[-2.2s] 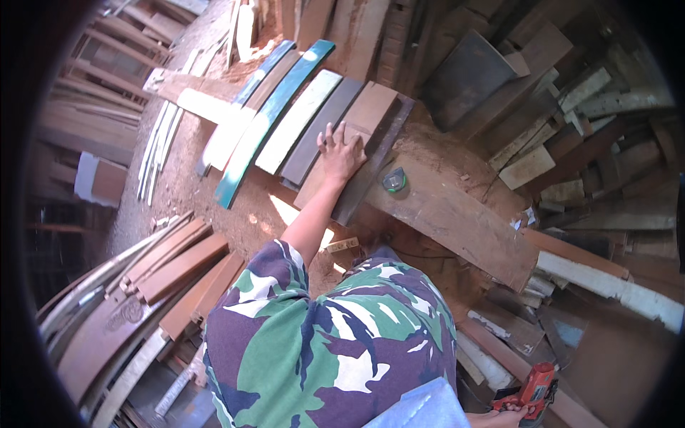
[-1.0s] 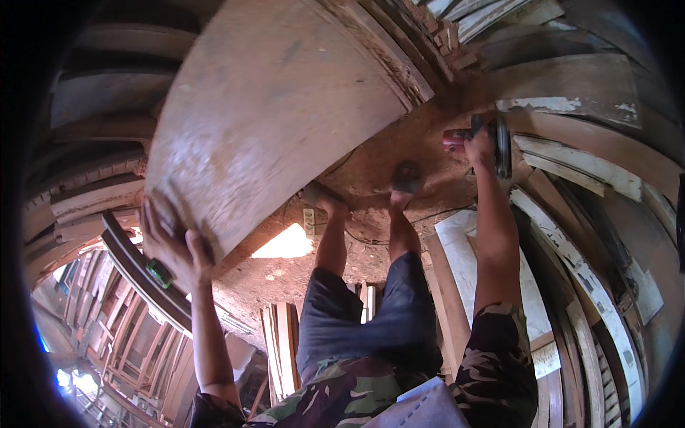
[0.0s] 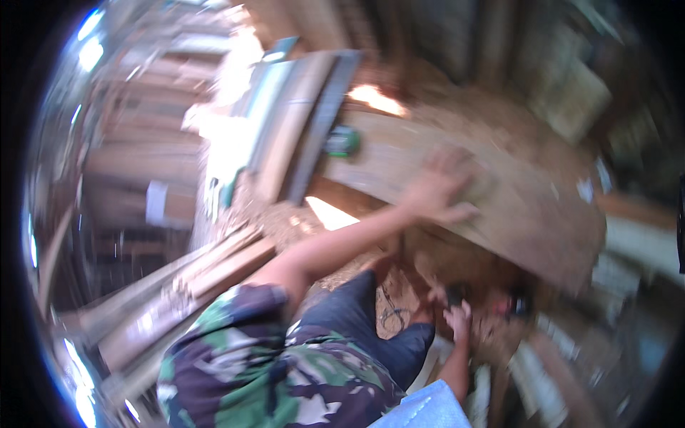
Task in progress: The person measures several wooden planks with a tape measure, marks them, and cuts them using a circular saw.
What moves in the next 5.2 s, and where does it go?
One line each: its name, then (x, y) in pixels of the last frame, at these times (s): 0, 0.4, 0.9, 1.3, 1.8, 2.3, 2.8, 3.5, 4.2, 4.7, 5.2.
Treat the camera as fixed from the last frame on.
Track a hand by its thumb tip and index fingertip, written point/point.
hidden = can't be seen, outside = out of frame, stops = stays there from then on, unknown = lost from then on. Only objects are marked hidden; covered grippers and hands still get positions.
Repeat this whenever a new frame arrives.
teal painted plank: (248, 118) (248, 118) (264, 122) (260, 126) (232, 105) (341, 73) (484, 193) (505, 195) (473, 198) (464, 219) (460, 225)
green tape measure: (342, 141) (342, 141) (342, 141) (342, 141) (342, 141) (342, 141) (342, 141) (359, 140) (402, 209) (446, 279) (472, 278)
left hand: (471, 213)/(475, 169) (370, 195)/(366, 164) (263, 188)/(253, 171) (259, 185)/(247, 169) (233, 205)/(233, 181) (279, 233)/(297, 187) (403, 281)/(421, 237) (421, 304)/(437, 261) (374, 219)/(385, 208) (431, 253)/(429, 251) (434, 266)/(439, 231)
right hand: (451, 308)/(460, 300) (479, 313)/(490, 303) (475, 285)/(485, 272) (474, 264)/(480, 253) (418, 202)/(425, 185) (358, 130)/(423, 101) (472, 203)/(508, 200) (350, 153)/(381, 128) (404, 224)/(421, 197) (446, 276)/(460, 267) (471, 271)/(475, 274)

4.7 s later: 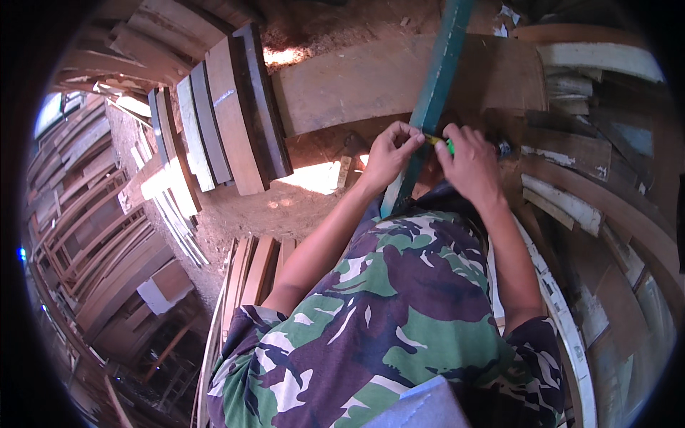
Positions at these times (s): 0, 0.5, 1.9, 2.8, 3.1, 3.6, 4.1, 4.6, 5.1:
teal painted plank: (433, 96) (432, 103) (424, 91) outside outside hidden hidden hidden hidden
green tape measure: (448, 147) (464, 137) (468, 134) (546, 131) (553, 117) (660, 149) hidden hidden hidden
left hand: (421, 137)/(417, 138) (428, 146)/(415, 118) (422, 140)/(403, 99) (353, 15)/outside (351, 28)/outside unknown
right hand: (443, 146)/(449, 135) (458, 134)/(461, 134) (462, 129)/(466, 130) (543, 118)/(541, 117) (548, 103)/(546, 103) (648, 110)/(642, 104) unknown

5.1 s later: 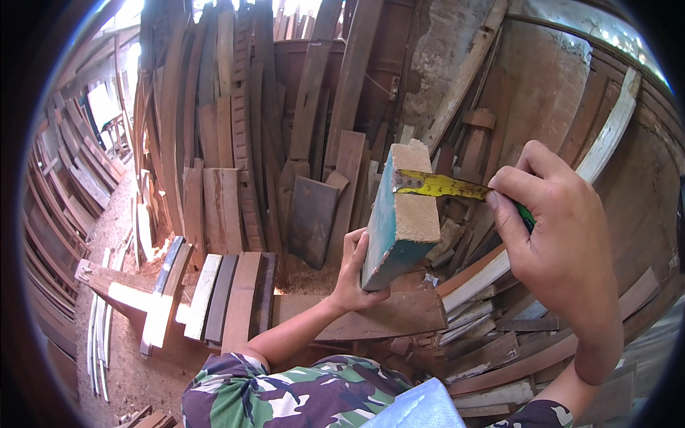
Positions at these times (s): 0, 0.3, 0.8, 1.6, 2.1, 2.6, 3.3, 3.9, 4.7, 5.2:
teal painted plank: (393, 225) (394, 224) (426, 293) (397, 243) (407, 258) (401, 264) (401, 266) (400, 270) (361, 273) (314, 289)
green tape measure: (522, 214) (526, 215) (526, 223) (514, 237) (488, 292) (479, 286) (488, 288) (485, 290) (490, 322) (472, 339)
left hand: (384, 285)/(370, 231) (384, 286)/(371, 233) (372, 311)/(360, 267) (407, 178)/(412, 192) (394, 199)/(406, 218) (387, 210)/(407, 229) (385, 216)/(407, 233) (382, 218)/(404, 235) (369, 225)/(376, 241) (322, 280)/(307, 266)
right hand: (507, 198)/(508, 195) (511, 199)/(512, 196) (492, 206)/(496, 201) (503, 225)/(505, 225) (472, 279)/(474, 273) (463, 285)/(465, 278) (466, 293)/(469, 285) (466, 296)/(467, 287) (475, 312)/(472, 302) (465, 332)/(468, 330)

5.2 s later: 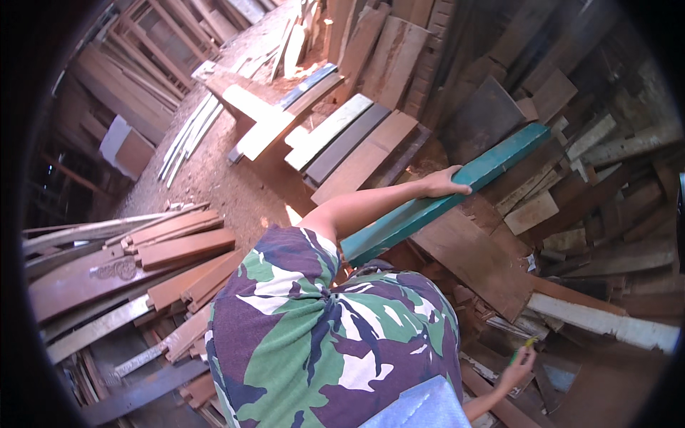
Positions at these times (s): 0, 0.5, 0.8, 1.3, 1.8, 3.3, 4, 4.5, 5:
teal painted plank: (449, 193) (405, 224) (391, 229) (398, 214) (378, 197) (292, 133) (306, 131) stops
green tape measure: (520, 356) hidden hidden hidden hidden hidden hidden hidden (463, 334)
light brown wooden plank: (287, 116) (287, 116) (287, 116) (287, 116) (287, 116) (287, 116) (301, 120) (292, 117) (375, 116)
left hand: (467, 192)/(458, 167) (397, 248)/(402, 206) (387, 254)/(390, 212) (384, 251)/(383, 204) (369, 239)/(361, 197) (307, 145)/(298, 121) (287, 135)/(282, 132) (280, 144)/(274, 139) (347, 174)/(345, 161)

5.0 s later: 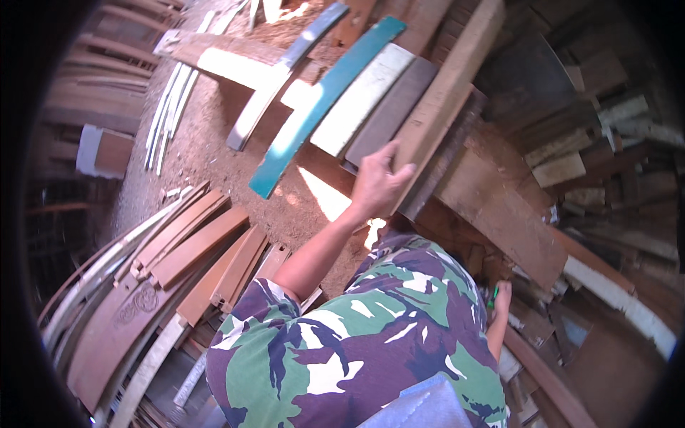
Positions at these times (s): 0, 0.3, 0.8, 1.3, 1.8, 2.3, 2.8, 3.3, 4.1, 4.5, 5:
green tape measure: (496, 293) (488, 282) (483, 272) (493, 255) (507, 249) (506, 252) (506, 255) (491, 273) (489, 254) (493, 252) (518, 280)
light brown wooden plank: (444, 102) (512, 179) (505, 212) (499, 221) (497, 219) (498, 219) (496, 209) (492, 193) (509, 234) (507, 231) (509, 207)
left hand: (399, 169)/(388, 146) (469, 222)/(468, 199) (469, 248)/(471, 227) (474, 234)/(470, 227) (477, 236)/(481, 210) (480, 236)/(482, 211) (472, 225)/(475, 201) (456, 226)/(472, 197) (479, 244)/(480, 239) (468, 218)/(487, 207) (462, 251)/(469, 230)
right hand: (491, 271)/(487, 273) (495, 269)/(494, 269) (480, 269)/(488, 262) (490, 251)/(496, 246) (507, 244)/(507, 244) (507, 245)/(507, 244) (504, 247)/(511, 243) (498, 262)/(498, 261) (484, 255)/(491, 245) (489, 250)/(496, 245) (517, 276)/(519, 272)

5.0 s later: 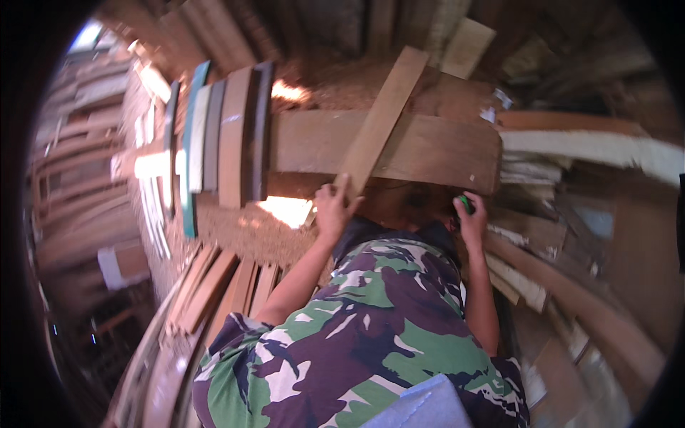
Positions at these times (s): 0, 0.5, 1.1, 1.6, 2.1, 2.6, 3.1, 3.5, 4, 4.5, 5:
green tape measure: (466, 203) (503, 182) (478, 175) (491, 177) (516, 178) (505, 174) stops
light brown wooden plank: (378, 126) (355, 151) (406, 150) stops
black marker pen: hidden hidden hidden hidden hidden hidden hidden (488, 183) (484, 183) (482, 186) (521, 174)
left hand: (360, 200)/(349, 175) (400, 176)/(412, 159) (463, 172)/(463, 162) (336, 156)/(337, 156) (292, 144)/(292, 148) (309, 144)/(295, 143) (328, 146)/(288, 141) (327, 145)/(288, 142) (328, 145)/(290, 145) (327, 146)/(290, 143) (304, 139)/(298, 139)
right hand: (456, 199)/(464, 192) (493, 177)/(498, 170) (464, 177)/(474, 168) (480, 181)/(485, 173) (499, 170)/(501, 165) (559, 161)/(558, 149) unknown

